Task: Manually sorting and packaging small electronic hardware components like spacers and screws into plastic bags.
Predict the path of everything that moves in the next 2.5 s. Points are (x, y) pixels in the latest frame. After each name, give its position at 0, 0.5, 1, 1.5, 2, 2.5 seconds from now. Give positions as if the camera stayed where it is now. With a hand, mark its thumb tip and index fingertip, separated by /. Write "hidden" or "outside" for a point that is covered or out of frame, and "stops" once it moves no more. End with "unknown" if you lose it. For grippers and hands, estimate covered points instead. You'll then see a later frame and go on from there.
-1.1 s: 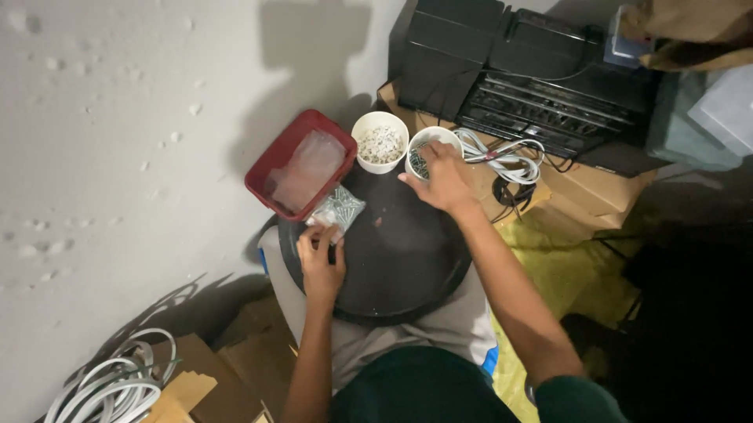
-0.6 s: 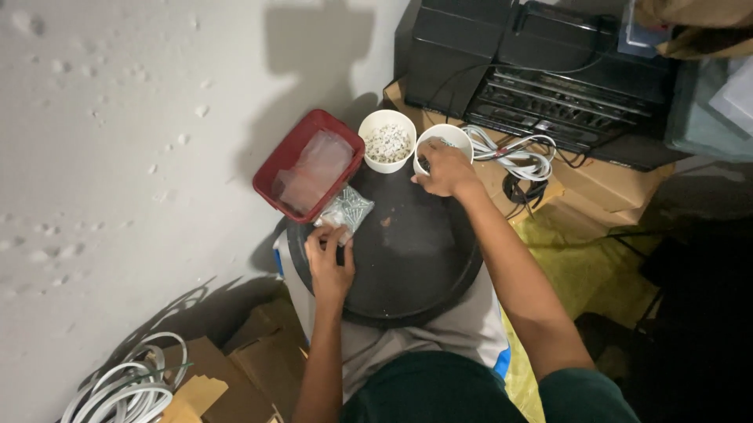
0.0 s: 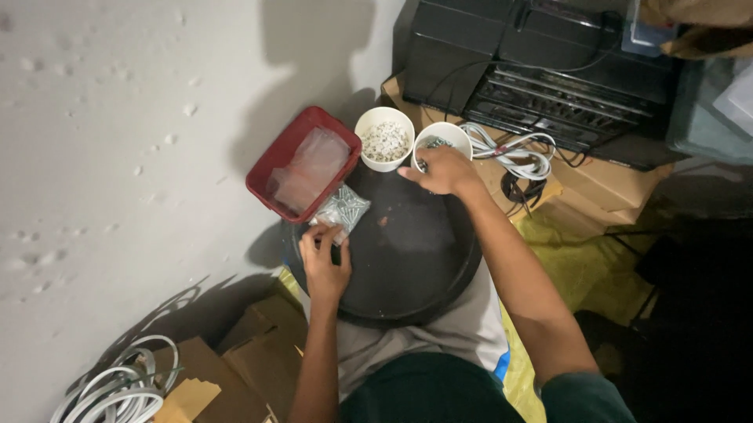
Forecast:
right hand: (403, 171)/(419, 168) (418, 147)/(423, 165) (431, 131)/(429, 137) (435, 138)/(429, 138) (425, 135)/(420, 139) (431, 138)/(426, 137)

